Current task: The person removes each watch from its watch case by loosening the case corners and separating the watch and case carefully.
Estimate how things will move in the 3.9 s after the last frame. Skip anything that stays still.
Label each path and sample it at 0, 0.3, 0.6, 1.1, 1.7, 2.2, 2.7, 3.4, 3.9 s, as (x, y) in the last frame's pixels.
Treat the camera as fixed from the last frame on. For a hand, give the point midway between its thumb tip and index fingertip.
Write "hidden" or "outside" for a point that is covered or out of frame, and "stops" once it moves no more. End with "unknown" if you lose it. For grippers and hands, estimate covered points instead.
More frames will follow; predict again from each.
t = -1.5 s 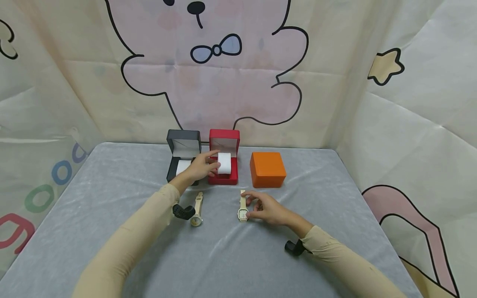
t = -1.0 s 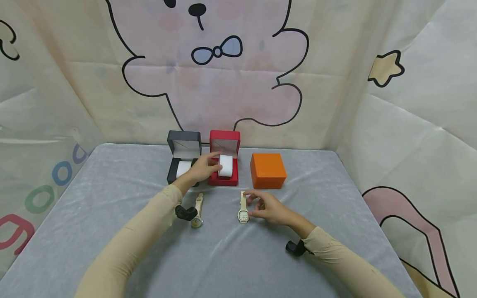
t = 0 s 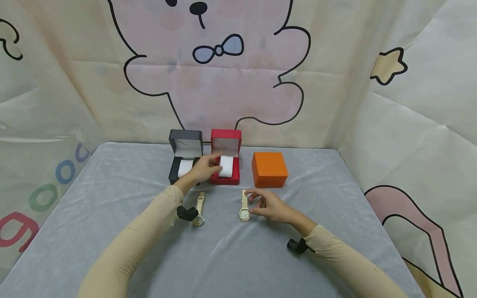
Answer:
left hand: (225, 160) (225, 161) (225, 165) (223, 166) (225, 163) (225, 162) (224, 162) (238, 162) (252, 161)
right hand: (250, 204) (249, 203) (250, 202) (252, 199) (259, 190) (262, 187) (271, 182) (290, 173) (296, 169)

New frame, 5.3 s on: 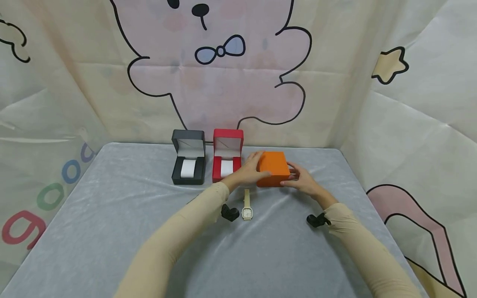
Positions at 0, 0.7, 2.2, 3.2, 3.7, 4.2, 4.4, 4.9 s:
left hand: (272, 161) (269, 164) (271, 161) (271, 154) (270, 151) (268, 146) (268, 144) (266, 141)

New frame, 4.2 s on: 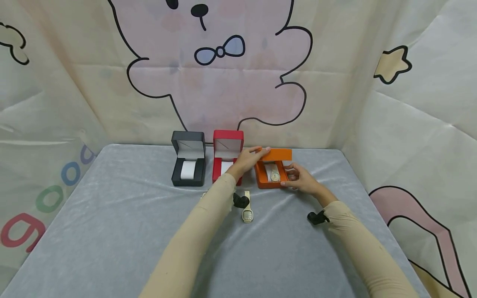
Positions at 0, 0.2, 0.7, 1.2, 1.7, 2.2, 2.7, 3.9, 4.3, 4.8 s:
left hand: (269, 147) (269, 145) (266, 142) (267, 144) (262, 144) (262, 148) (266, 153) (274, 170) stops

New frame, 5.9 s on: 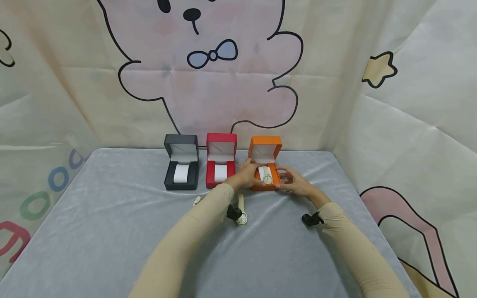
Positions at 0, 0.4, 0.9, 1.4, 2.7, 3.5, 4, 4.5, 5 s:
white watch cushion: (264, 174) (264, 173) (267, 172) (267, 172) (265, 171) (261, 173) (257, 174) (256, 178) (249, 182)
cream watch with round dial: (268, 177) (268, 177) (271, 176) (271, 175) (270, 174) (264, 176) (261, 178) (259, 182) (252, 186)
left hand: (267, 175) (267, 175) (271, 174) (270, 171) (268, 170) (261, 171) (257, 173) (256, 177) (249, 181)

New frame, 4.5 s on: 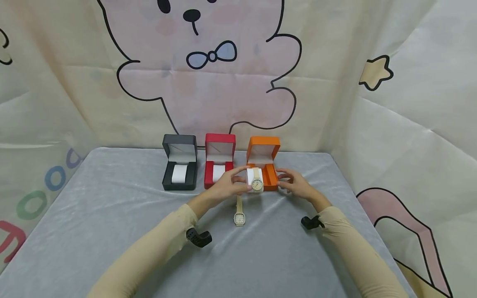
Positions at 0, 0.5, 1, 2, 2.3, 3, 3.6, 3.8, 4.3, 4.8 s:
white watch cushion: (254, 179) (248, 182) (242, 185) (237, 192) (236, 193) (237, 194) (234, 194) stops
cream watch with round dial: (257, 183) (251, 186) (246, 190) (241, 196) (240, 198) (242, 199) (240, 200) stops
left hand: (254, 177) (248, 181) (242, 185) (237, 191) (237, 193) (238, 192) (236, 193) stops
right hand: (280, 178) (281, 177) (267, 182) (241, 195) (239, 197) (237, 199) stops

